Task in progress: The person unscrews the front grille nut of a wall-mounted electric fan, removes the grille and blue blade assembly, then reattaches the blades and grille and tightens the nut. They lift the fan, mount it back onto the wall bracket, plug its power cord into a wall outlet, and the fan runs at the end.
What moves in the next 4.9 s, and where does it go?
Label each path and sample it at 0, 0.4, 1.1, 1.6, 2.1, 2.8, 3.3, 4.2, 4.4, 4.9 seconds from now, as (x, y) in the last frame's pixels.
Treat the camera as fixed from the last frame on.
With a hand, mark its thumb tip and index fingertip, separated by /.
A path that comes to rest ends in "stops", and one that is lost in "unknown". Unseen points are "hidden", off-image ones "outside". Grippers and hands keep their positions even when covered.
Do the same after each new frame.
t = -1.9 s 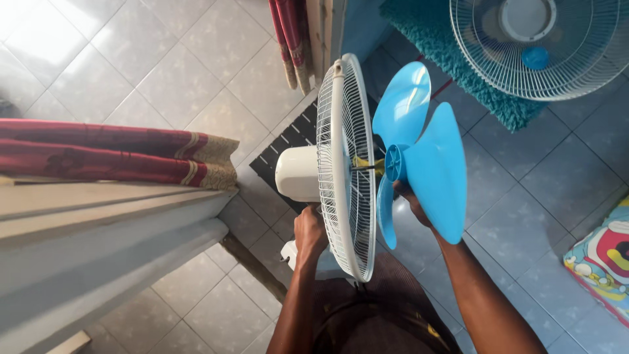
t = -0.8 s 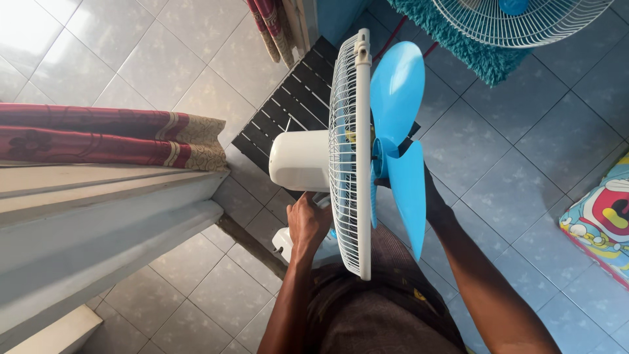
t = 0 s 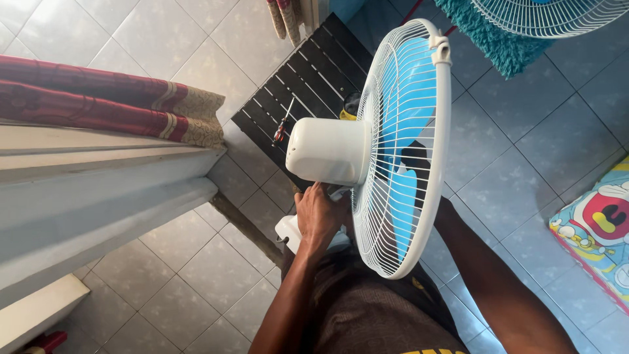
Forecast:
white fan body with rear grille: (364, 153) (360, 151) (334, 129) (329, 122) (328, 121) (316, 107) (314, 105) (309, 101) stops
blue three-blade fan propeller: (401, 155) (394, 151) (341, 116) (321, 98) (315, 94) (314, 96) (308, 90) stops
left hand: (348, 197)/(337, 180) (345, 196)/(336, 179) (321, 147)/(328, 147) (305, 132)/(312, 128) (300, 130)/(306, 126) (253, 133)/(262, 124) (262, 128)/(252, 114) (257, 123)/(252, 113) (256, 122)/(237, 112) (400, 90)/(395, 58)
right hand: (387, 187)/(393, 162) (383, 175)/(395, 149) (331, 130)/(365, 122) (312, 117)/(342, 109) (308, 114)/(338, 105) (307, 115)/(336, 105) (315, 127)/(342, 115) (343, 143)/(352, 130) (341, 140)/(350, 128) (406, 83)/(416, 70)

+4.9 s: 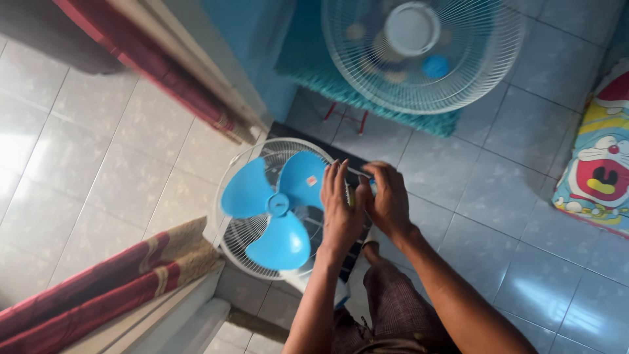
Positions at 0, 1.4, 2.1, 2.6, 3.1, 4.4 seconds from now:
round blue blade nut: (435, 67) (300, 208) (277, 205) (280, 204) (281, 204) (285, 201)
left hand: (361, 189)/(344, 164) (279, 233)/(268, 223) (278, 217)/(267, 202) (285, 216)/(270, 203) stops
right hand: (363, 181)/(367, 168) (306, 215)/(297, 198) (280, 212)/(272, 197) (280, 212)/(276, 196) (282, 213)/(276, 197) (285, 210)/(284, 192)

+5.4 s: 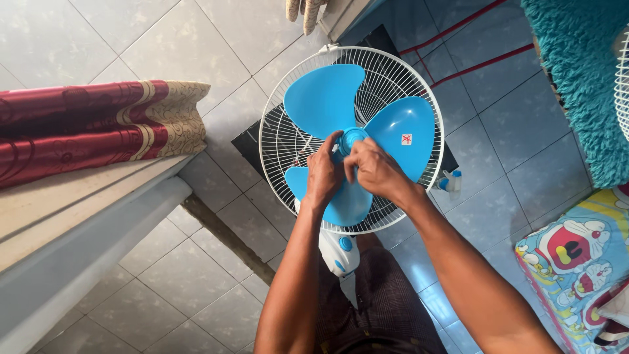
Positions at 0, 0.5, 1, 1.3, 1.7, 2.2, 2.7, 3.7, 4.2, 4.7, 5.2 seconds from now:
right hand: (364, 166)/(351, 166) (347, 150)/(346, 144) (361, 149)/(353, 132) (354, 154)/(350, 137) (350, 149)/(362, 137) (347, 148)/(361, 132) (353, 152)/(364, 133) (357, 155)/(352, 137) (354, 150)/(348, 135) (345, 149)/(355, 134) (354, 148)/(346, 140)

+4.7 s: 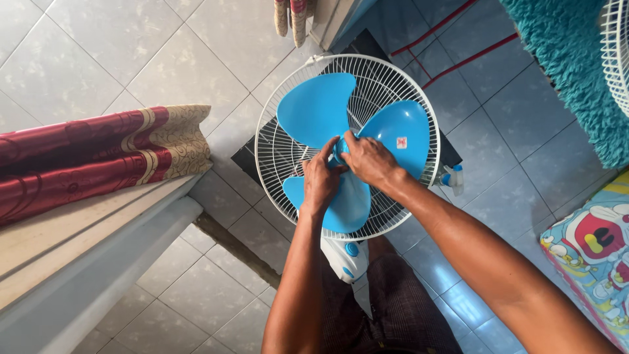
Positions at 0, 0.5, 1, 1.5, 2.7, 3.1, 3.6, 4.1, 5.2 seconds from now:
white Sanex front grille: (617, 54) (617, 54) (617, 54) (617, 54) (617, 54) (617, 54) outside outside (370, 269)
left hand: (350, 165)/(337, 132) (345, 166)/(339, 132) (345, 163)/(340, 130) (341, 164)/(339, 129) (398, 154)/(391, 120) (578, 83)/(548, 29) (557, 96)/(534, 62) (542, 288)/(594, 273) (227, 265)/(239, 239)
right hand: (340, 154)/(348, 139) (348, 152)/(339, 145) (338, 155)/(347, 136) (340, 153)/(338, 140) (405, 167)/(410, 148) (627, 129)/(601, 141) outside outside (512, 202)/(486, 187)

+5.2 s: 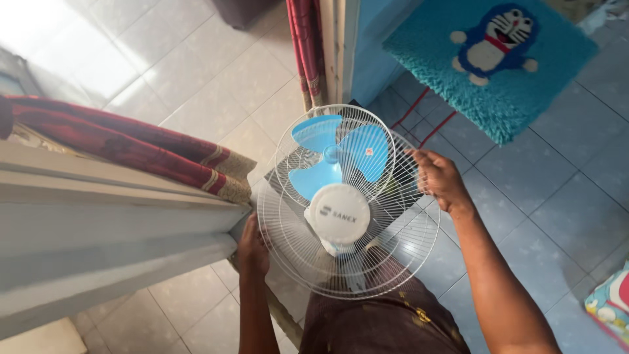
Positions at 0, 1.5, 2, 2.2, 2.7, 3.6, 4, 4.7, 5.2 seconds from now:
white Sanex front grille: (340, 213) (336, 162) (340, 163) (340, 162) (339, 160) (342, 160) (342, 159) (339, 156) (337, 156)
left hand: (251, 219)/(261, 211) (293, 186)/(275, 190) (300, 185)/(279, 192) (303, 185)/(279, 189) (302, 182)/(279, 183) (299, 179)/(282, 180) (294, 176)/(285, 175) (303, 189)/(278, 180) (298, 188)/(278, 181)
right hand: (417, 155)/(407, 155) (377, 132)/(387, 128) (378, 134)/(387, 129) (377, 134)/(385, 127) (375, 133)/(387, 127) (381, 137)/(389, 128) (383, 135)/(391, 128) (390, 167)/(403, 154) (390, 164)/(404, 155)

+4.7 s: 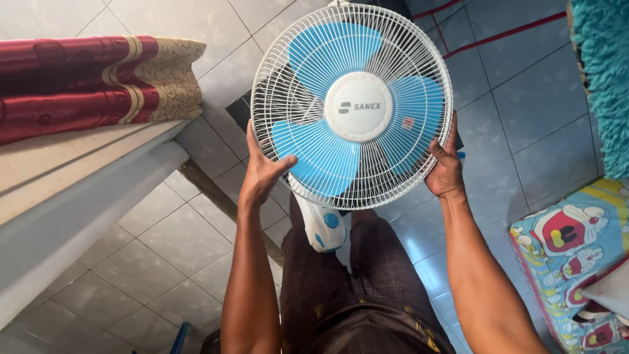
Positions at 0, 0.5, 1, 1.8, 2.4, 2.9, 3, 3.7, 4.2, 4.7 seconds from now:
white fan body with rear grille: (351, 114) (350, 113) (351, 113) (347, 121) (349, 124) (350, 124) (348, 124) (340, 125) (343, 122) (343, 117)
blue three-blade fan propeller: (355, 107) (353, 106) (354, 105) (350, 113) (352, 115) (353, 115) (351, 117) (344, 114) (345, 113) (346, 110)
white Sanex front grille: (359, 106) (355, 104) (356, 104) (353, 114) (356, 117) (356, 117) (354, 117) (345, 115) (346, 113) (346, 109)
left hand: (297, 157)/(252, 120) (288, 154)/(251, 123) (253, 133)/(243, 115) (293, 136)/(252, 121) (293, 138)/(256, 123) (291, 136)/(256, 124) (291, 135)/(254, 121) (283, 139)/(249, 127) (282, 135)/(248, 123) (282, 131)/(246, 120)
right hand: (433, 143)/(448, 109) (433, 136)/(449, 110) (440, 129)/(445, 103) (435, 114)/(443, 96) (441, 114)/(444, 97) (438, 115)/(447, 97) (438, 116)/(448, 98) (436, 106)/(441, 91) (430, 137)/(431, 111) (399, 177)/(408, 154)

